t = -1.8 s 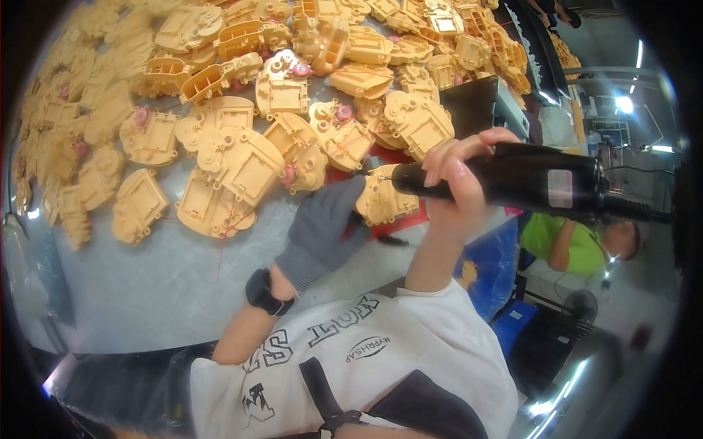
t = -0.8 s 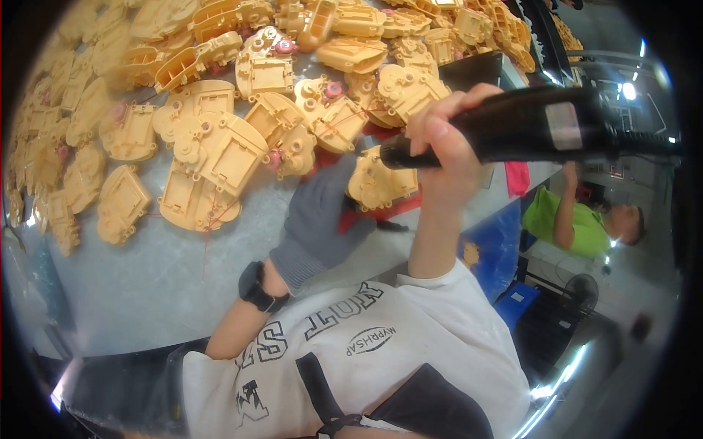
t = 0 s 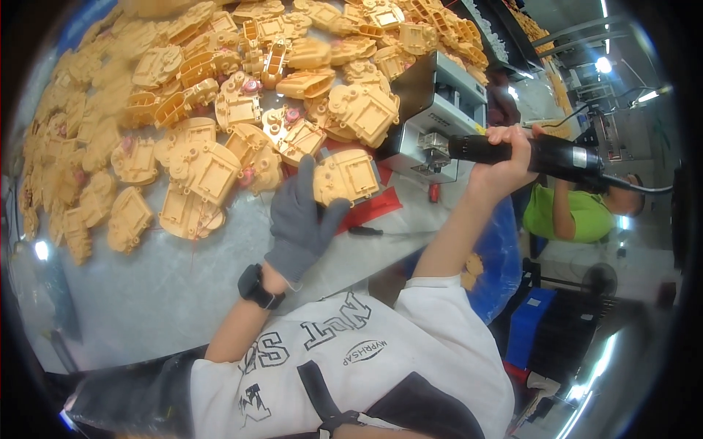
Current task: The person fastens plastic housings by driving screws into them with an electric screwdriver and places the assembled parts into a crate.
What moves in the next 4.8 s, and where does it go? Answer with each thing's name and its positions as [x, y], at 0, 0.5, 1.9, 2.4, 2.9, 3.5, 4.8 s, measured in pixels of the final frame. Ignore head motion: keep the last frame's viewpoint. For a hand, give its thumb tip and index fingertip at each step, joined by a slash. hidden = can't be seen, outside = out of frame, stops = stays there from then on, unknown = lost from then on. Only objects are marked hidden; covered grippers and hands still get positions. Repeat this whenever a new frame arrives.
black electric screwdriver: [529, 155] [523, 135] [467, 66] [487, 84] [522, 197] [537, 179] [518, 116]
tan plastic housing: [191, 213] [191, 213] [191, 213] [202, 211] [167, 234] [272, 226] [314, 202]
left hand: [342, 201]/[307, 157] [345, 191]/[314, 149] [185, 237]/[163, 208] [208, 224]/[178, 190] [177, 240]/[135, 223] [284, 251]/[230, 203] [305, 216]/[316, 184]
right hand: [517, 130]/[534, 122] [500, 109]/[520, 112] [433, 76]/[450, 66] [446, 86]/[464, 65] [566, 194]/[572, 158] [545, 162]/[558, 140] [477, 100]/[499, 89]

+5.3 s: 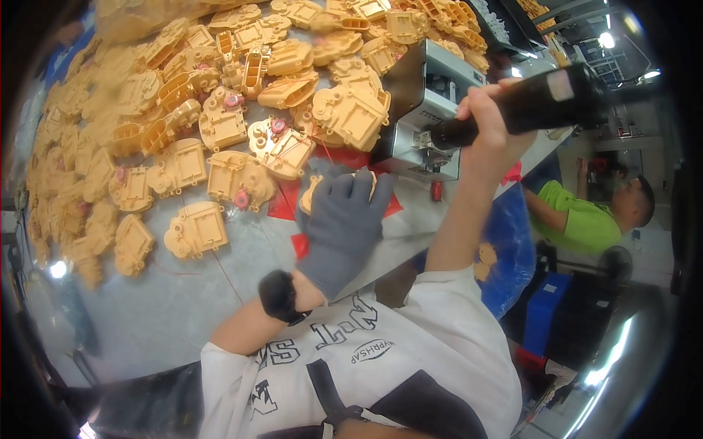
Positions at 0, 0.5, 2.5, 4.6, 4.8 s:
black electric screwdriver: [522, 108] [546, 164] [502, 234] [409, 240] [379, 284]
tan plastic housing: [330, 193] [352, 198] hidden hidden hidden
left hand: [366, 220]/[384, 179] [346, 224]/[343, 178] [316, 200]/[330, 173] [357, 193]/[327, 151] [359, 181]/[326, 141]
right hand: [479, 93]/[503, 83] [530, 140]/[558, 104] [488, 288]/[518, 189] [425, 261]/[408, 155] [376, 311]/[340, 206]

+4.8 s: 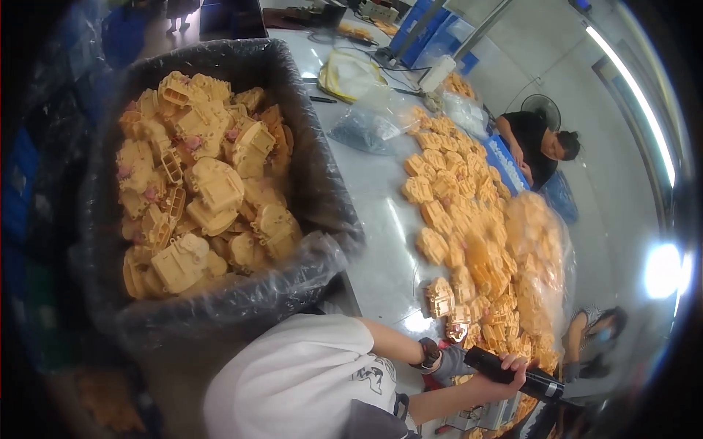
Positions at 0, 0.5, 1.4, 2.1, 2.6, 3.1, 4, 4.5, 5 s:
black electric screwdriver: [513, 374] [512, 377] [515, 382] outside outside [510, 430] [504, 411] [495, 409] [492, 397]
right hand: [525, 368]/[537, 353] [523, 373]/[538, 356] [527, 379]/[540, 363] outside [500, 438]/outside [507, 414]/[512, 421] [496, 391]/[506, 397] [488, 386]/[500, 394] [488, 376]/[494, 383]

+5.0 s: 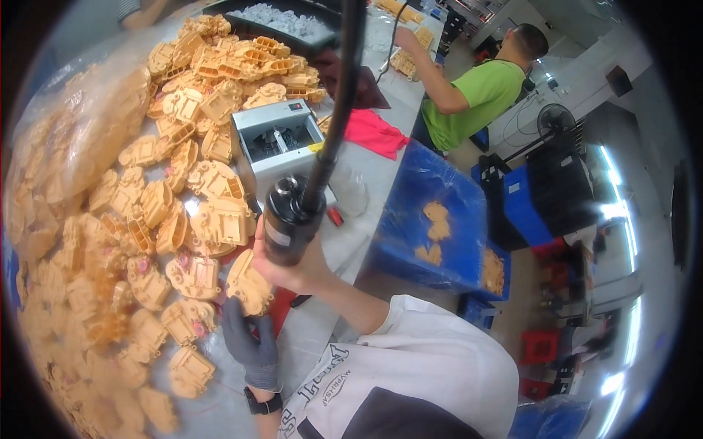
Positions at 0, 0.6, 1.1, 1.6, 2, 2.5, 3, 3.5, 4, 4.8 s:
black electric screwdriver: [289, 225] [336, 206] [300, 238] [287, 251] [285, 248] [283, 248] [305, 249] [301, 254] [451, 310] [414, 422]
tan plastic housing: [249, 282] [250, 278] [244, 292] [241, 300] [236, 299] [236, 302] [247, 279] [253, 281] [257, 281] [261, 280]
left hand: [264, 319]/[234, 301] [257, 321]/[239, 306] [262, 324]/[256, 321] [265, 325]/[241, 306] [255, 321]/[225, 300] [254, 324]/[227, 302] [256, 319]/[230, 300] [263, 320]/[238, 305] [263, 322]/[235, 304] [270, 321]/[241, 302]
right hand: [254, 262]/[261, 240] [299, 240]/[309, 199] [274, 280]/[281, 256] [261, 291]/[259, 246] [260, 294]/[255, 247] [258, 297]/[251, 252] [272, 287]/[264, 250] [274, 288]/[263, 248] [432, 347]/[464, 297] unknown

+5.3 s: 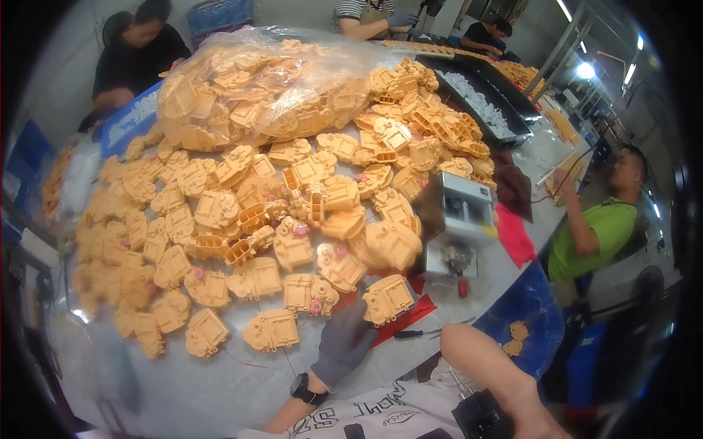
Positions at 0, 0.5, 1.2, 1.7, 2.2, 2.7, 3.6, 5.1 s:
black electric screwdriver: [483, 419] [522, 384] [539, 268] [493, 308] [453, 308] [452, 306] [458, 313] [450, 320]
left hand: [368, 332]/[360, 305] [365, 334]/[356, 307] [365, 330]/[358, 305] [368, 331]/[362, 303] [376, 336]/[365, 301] [376, 334]/[366, 303] [371, 339]/[375, 328] [374, 338]/[376, 326]
right hand: outside [516, 419]/[579, 382] [520, 253]/[546, 232] [467, 306]/[494, 268] [418, 314]/[443, 277] [425, 308]/[448, 268] [447, 316]/[463, 276] [436, 326]/[455, 281]

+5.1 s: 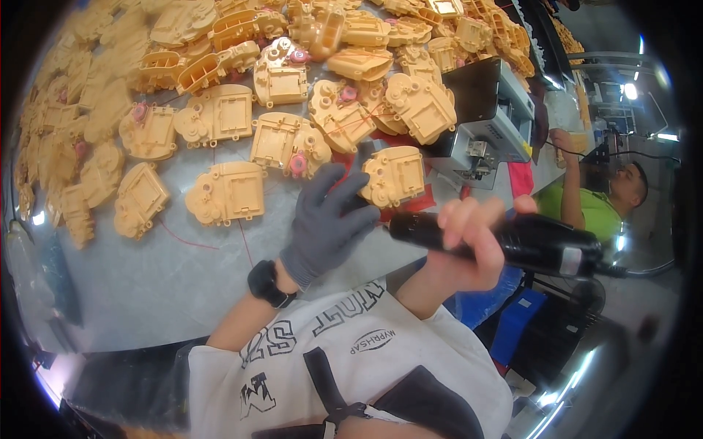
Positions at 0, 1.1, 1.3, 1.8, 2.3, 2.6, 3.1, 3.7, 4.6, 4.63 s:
black electric screwdriver: [505, 239] [501, 244] [499, 241] [501, 240] [495, 230] [487, 235] [488, 219] [538, 231] [506, 139] [505, 138]
left hand: [364, 224]/[374, 209] [372, 222]/[373, 173] [382, 215]/[376, 168] [384, 213]/[376, 166] [384, 214]/[375, 166] [383, 217]/[376, 167] [383, 218]/[384, 173] [375, 217]/[372, 166] [375, 215]/[368, 161] [376, 216]/[369, 161]
right hand: [484, 240]/[525, 190] [474, 231]/[523, 196] [472, 230]/[521, 193] [474, 231]/[522, 194] [455, 217]/[508, 182] [434, 213]/[494, 189] [447, 215]/[500, 183] [525, 221]/[558, 187] [443, 123]/[482, 86] [442, 124]/[480, 86]

